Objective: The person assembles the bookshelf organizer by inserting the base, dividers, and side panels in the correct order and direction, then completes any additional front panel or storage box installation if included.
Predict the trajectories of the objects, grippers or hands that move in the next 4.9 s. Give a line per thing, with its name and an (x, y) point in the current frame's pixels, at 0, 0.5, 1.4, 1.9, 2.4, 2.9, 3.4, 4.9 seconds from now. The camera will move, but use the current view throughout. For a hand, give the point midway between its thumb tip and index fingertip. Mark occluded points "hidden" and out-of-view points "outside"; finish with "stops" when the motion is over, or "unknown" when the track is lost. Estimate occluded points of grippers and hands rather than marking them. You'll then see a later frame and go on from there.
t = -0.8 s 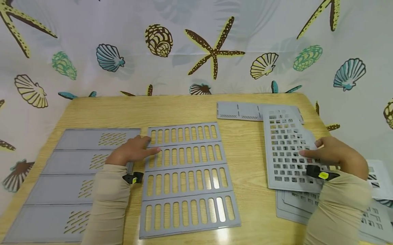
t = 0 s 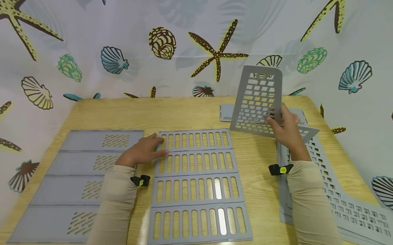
gray slotted base panel: (198, 180) (197, 179) (195, 177) (195, 178) (196, 178) (203, 182) (201, 181) (209, 172)
gray L-shaped perforated divider: (262, 112) (257, 113) (254, 107) (247, 108) (249, 106) (231, 107) (229, 109) (198, 103)
left hand: (169, 144) (169, 142) (166, 143) (167, 143) (162, 143) (168, 141) (168, 150) (178, 142)
right hand: (265, 114) (259, 111) (259, 108) (250, 113) (269, 113) (256, 116) (269, 113) (245, 120)

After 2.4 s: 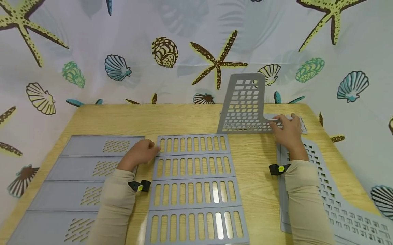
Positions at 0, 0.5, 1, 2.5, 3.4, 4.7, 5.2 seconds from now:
gray slotted base panel: (196, 184) (203, 188) (201, 187) (209, 178) stops
gray L-shaped perforated divider: (249, 113) (231, 114) (229, 115) (199, 110) (192, 110) stops
gray L-shaped perforated divider: (327, 196) (327, 196) (327, 196) (327, 196) (327, 196) (305, 183) (314, 186)
left hand: (163, 149) (169, 147) (169, 155) (178, 148) (178, 160) (181, 164) (176, 159)
right hand: (268, 120) (256, 123) (269, 120) (245, 127) (239, 129) (300, 156) (313, 172)

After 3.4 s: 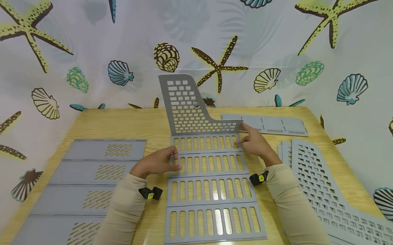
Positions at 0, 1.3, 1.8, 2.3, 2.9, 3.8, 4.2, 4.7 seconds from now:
gray L-shaped perforated divider: (324, 196) (307, 185) (316, 188) (315, 180) (284, 131) (273, 131) (264, 130) (257, 132)
right hand: (240, 132) (302, 159) (315, 175) (313, 165) (282, 133) (279, 142) (276, 146) (264, 144)

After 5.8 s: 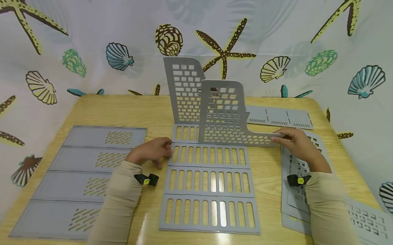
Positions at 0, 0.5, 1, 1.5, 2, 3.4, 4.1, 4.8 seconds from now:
gray slotted base panel: (209, 171) (213, 172) (212, 171) (211, 172) (212, 172) (208, 167) (201, 161) (203, 162)
gray L-shaped perforated divider: (228, 122) (215, 125) (200, 128) (198, 123) stops
gray L-shaped perforated divider: (303, 191) (303, 191) (303, 191) hidden hidden (275, 148) (248, 139) (235, 137)
left hand: (176, 146) (177, 149) (177, 150) (174, 146) (172, 161) (173, 166) (168, 156) (166, 166)
right hand: (268, 139) (265, 137) (249, 138) unknown

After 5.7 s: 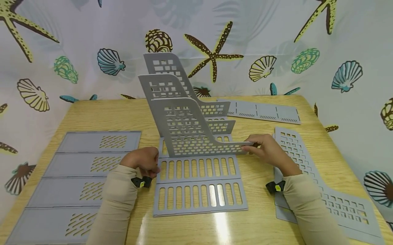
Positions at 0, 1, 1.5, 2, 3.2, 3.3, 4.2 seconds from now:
gray slotted base panel: (198, 161) (200, 162) (200, 161) (198, 162) (194, 161) (196, 161) (190, 161)
gray L-shaped perforated divider: (192, 136) (180, 137) (180, 135) (177, 134) (173, 133) (174, 133) (170, 135)
gray L-shaped perforated divider: (316, 186) (316, 186) (309, 181) (303, 176) (274, 158) (271, 161) (246, 159)
left hand: (161, 165) (163, 165) (169, 149) (169, 146) (164, 145) (165, 147) (160, 155)
right hand: (242, 148) (232, 149) unknown

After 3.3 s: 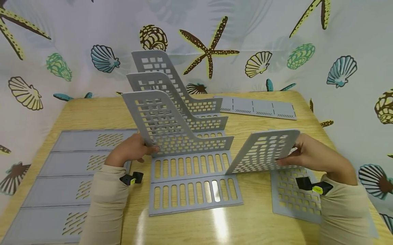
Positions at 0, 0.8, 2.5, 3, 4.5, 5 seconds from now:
gray L-shaped perforated divider: (170, 131) (167, 132) (176, 120) stops
gray L-shaped perforated divider: (267, 157) (243, 155) (180, 160) (179, 159) stops
gray L-shaped perforated divider: (297, 191) (297, 191) hidden (295, 175) (289, 185) (289, 186)
left hand: (161, 145) (156, 153) (153, 165) (165, 159) (168, 166) (167, 167)
right hand: (271, 158) (270, 166) unknown

